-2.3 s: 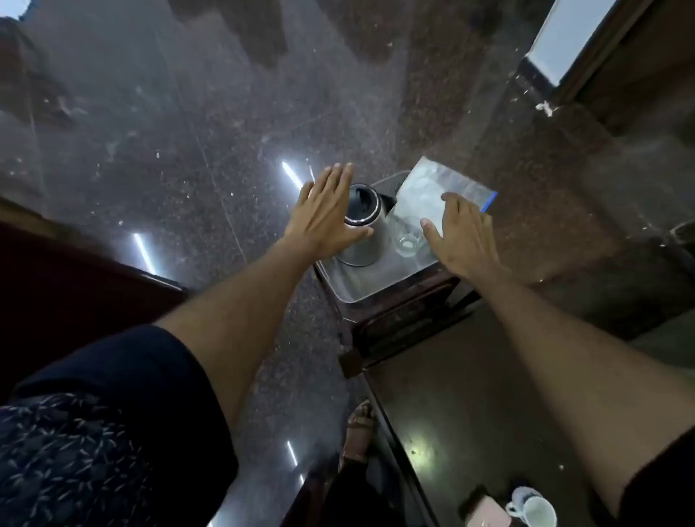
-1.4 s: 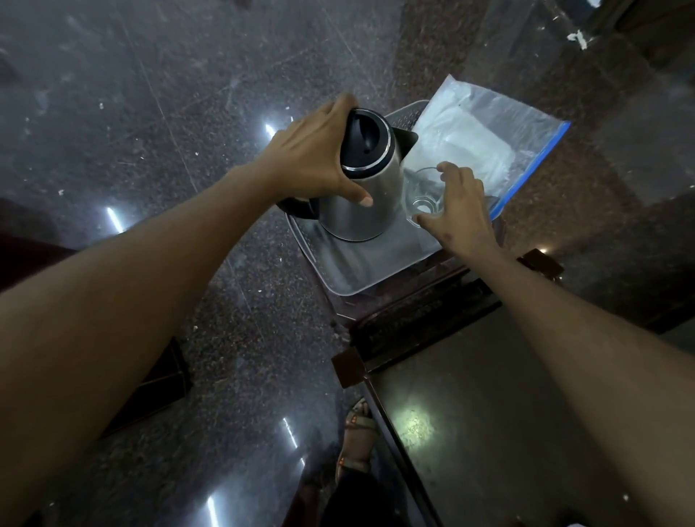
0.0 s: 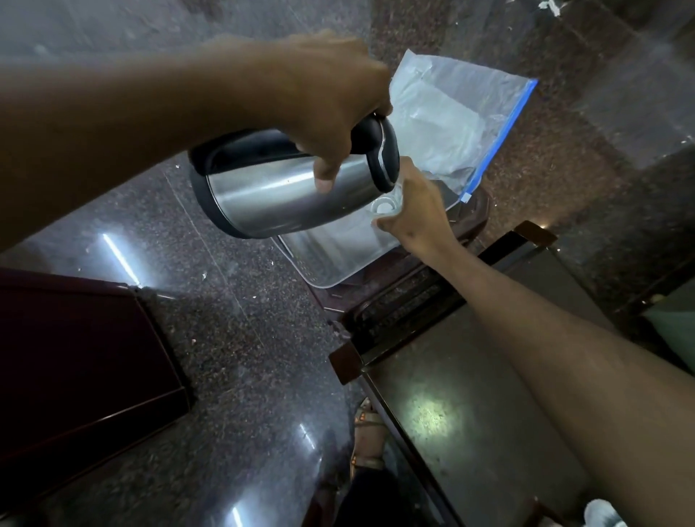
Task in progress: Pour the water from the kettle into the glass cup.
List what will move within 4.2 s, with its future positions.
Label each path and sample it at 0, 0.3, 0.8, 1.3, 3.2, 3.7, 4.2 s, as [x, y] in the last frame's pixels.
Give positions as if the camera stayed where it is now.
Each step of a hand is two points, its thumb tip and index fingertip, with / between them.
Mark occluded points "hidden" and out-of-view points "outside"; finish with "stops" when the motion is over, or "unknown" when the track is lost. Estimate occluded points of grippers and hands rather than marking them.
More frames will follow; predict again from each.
steel electric kettle: hidden hidden hidden hidden hidden [330, 145] [323, 165]

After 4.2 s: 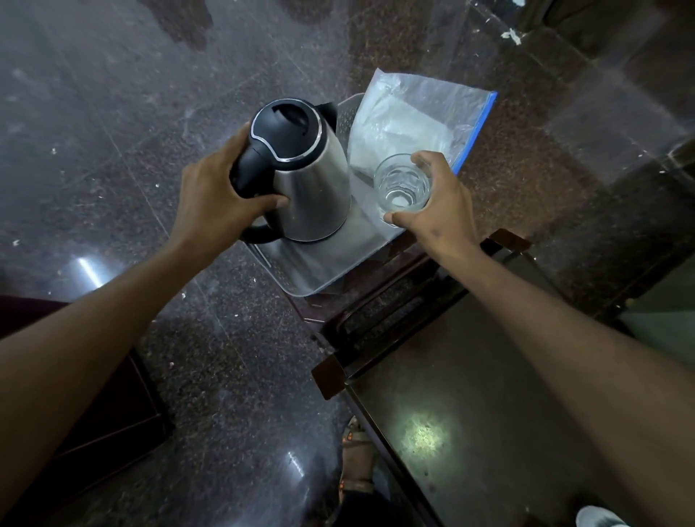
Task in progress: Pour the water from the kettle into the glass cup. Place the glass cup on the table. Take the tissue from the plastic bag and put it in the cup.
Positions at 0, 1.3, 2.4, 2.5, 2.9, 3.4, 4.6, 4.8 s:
steel electric kettle: [301, 176] [275, 179] stops
clear drinking glass: [402, 186] [653, 320] [690, 471] [690, 471] [686, 467] stops
clear zip bag with blue seal: [420, 125] [420, 125] [420, 125] [420, 125] [420, 125] [420, 125] [519, 173] [524, 302]
white tissue: [400, 133] [400, 133] [400, 133] [400, 133] [400, 133] [400, 133] [503, 176] [514, 302]
left hand: [289, 202]/[259, 124] [647, 358]/[658, 297] [685, 497]/[693, 456] [685, 495]/[692, 456] [633, 447]/[691, 397] [485, 242]/[494, 173] [478, 225]/[487, 136] [491, 335]/[518, 268]
right hand: [382, 217]/[415, 159] [650, 359]/outside [668, 493]/outside [667, 492]/outside outside [534, 249]/[569, 205] [560, 184]/[557, 188] [559, 331]/[555, 341]

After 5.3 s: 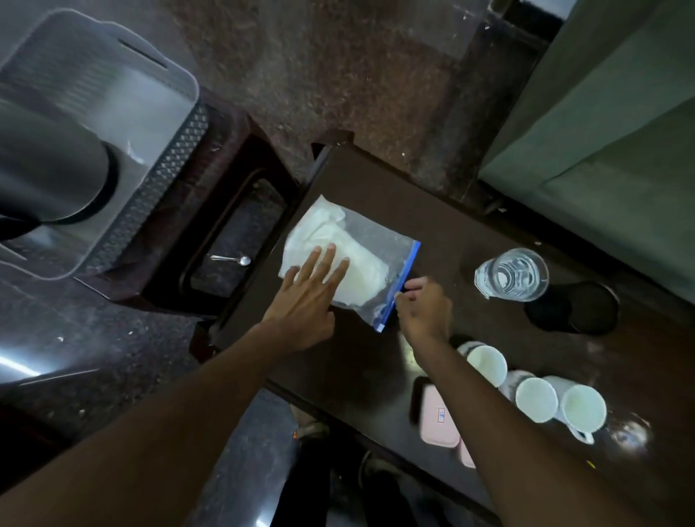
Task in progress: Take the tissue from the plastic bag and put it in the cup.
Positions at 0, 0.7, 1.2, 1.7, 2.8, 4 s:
white tissue: [347, 266] [341, 259] [337, 258] [337, 249] [458, 298] [615, 301]
left hand: [327, 312]/[344, 255] [304, 275]/[302, 218] [293, 262]/[296, 218] [305, 268]/[308, 221] [347, 259]/[357, 204] [604, 356]/[609, 337]
right hand: [402, 295]/[405, 289] [399, 285]/[400, 272] [375, 273]/[381, 268] [345, 267]/[362, 271] [499, 308]/[502, 284] [638, 323]/[632, 321]

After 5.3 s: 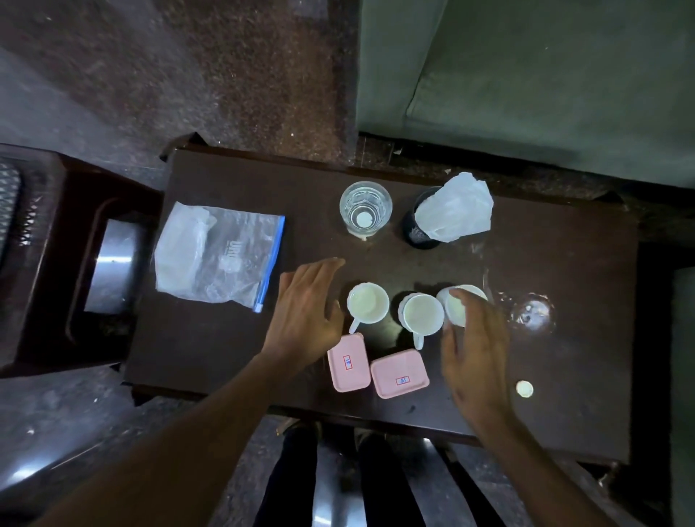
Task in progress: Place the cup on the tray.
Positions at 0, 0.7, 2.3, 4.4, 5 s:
white mug: [367, 303] [369, 304] outside outside outside
white mug: [421, 314] [416, 314] outside outside outside
left hand: [334, 306]/[339, 262] [342, 330]/[380, 275] outside outside outside
right hand: [452, 325]/[454, 294] [434, 337]/[427, 289] outside outside [29, 172]/[15, 93]

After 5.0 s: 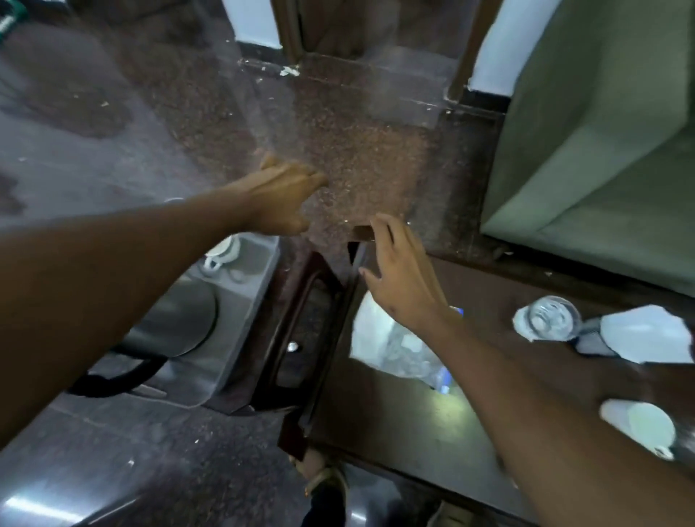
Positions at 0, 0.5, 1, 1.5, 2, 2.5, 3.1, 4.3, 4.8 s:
white mug: [643, 424] [643, 424] [643, 424] [651, 429] [634, 428] [450, 308] [248, 235] [253, 246] [253, 246]
left hand: [306, 224]/[324, 182] [552, 366]/[561, 315] [654, 452]/[651, 392] [648, 452]/[641, 413] [610, 442]/[633, 405] [435, 322]/[447, 291] [223, 245]/[236, 216] [230, 255]/[249, 210] [399, 311]/[417, 272]
right hand: [362, 269]/[375, 218] [561, 361]/[577, 315] outside [668, 450]/[666, 412] [635, 452]/[643, 413] [452, 328]/[461, 299] [238, 258]/[249, 218] [294, 267]/[310, 228] [533, 402]/[533, 373]

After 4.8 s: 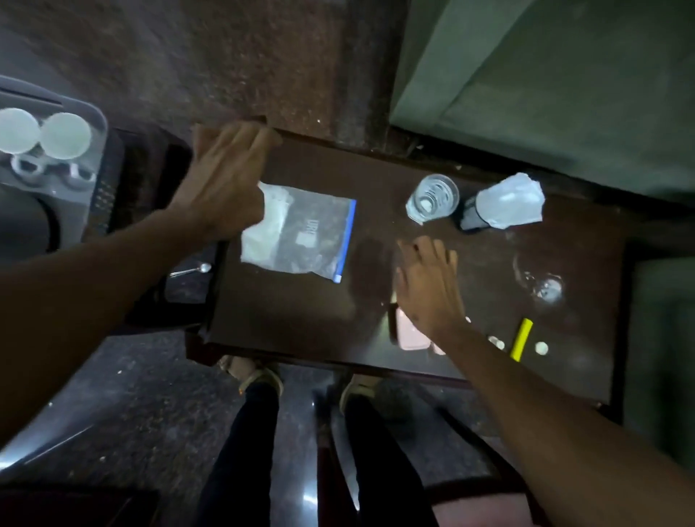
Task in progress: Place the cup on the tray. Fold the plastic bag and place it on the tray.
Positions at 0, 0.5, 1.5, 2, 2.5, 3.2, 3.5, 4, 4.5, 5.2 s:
clear zip bag with blue seal: [300, 231] [300, 231] [300, 231] [300, 231] [296, 235] [302, 253] [291, 262] [298, 260] [294, 261] [288, 280]
left hand: [252, 194]/[270, 148] [407, 342]/[410, 292] [418, 333]/[401, 304] [385, 297]/[375, 276] [278, 270]/[276, 237] [276, 283]/[251, 254] [283, 288]/[252, 262] [284, 289]/[254, 254] [289, 286]/[258, 252] [272, 267]/[261, 230]
right hand: [401, 273]/[404, 247] [490, 352]/[489, 318] [435, 338]/[427, 305] [427, 321]/[413, 288] [339, 284]/[313, 256] [286, 281]/[268, 252] [301, 244]/[289, 214] [325, 233]/[333, 213] [321, 245]/[316, 228] [303, 290]/[295, 267]

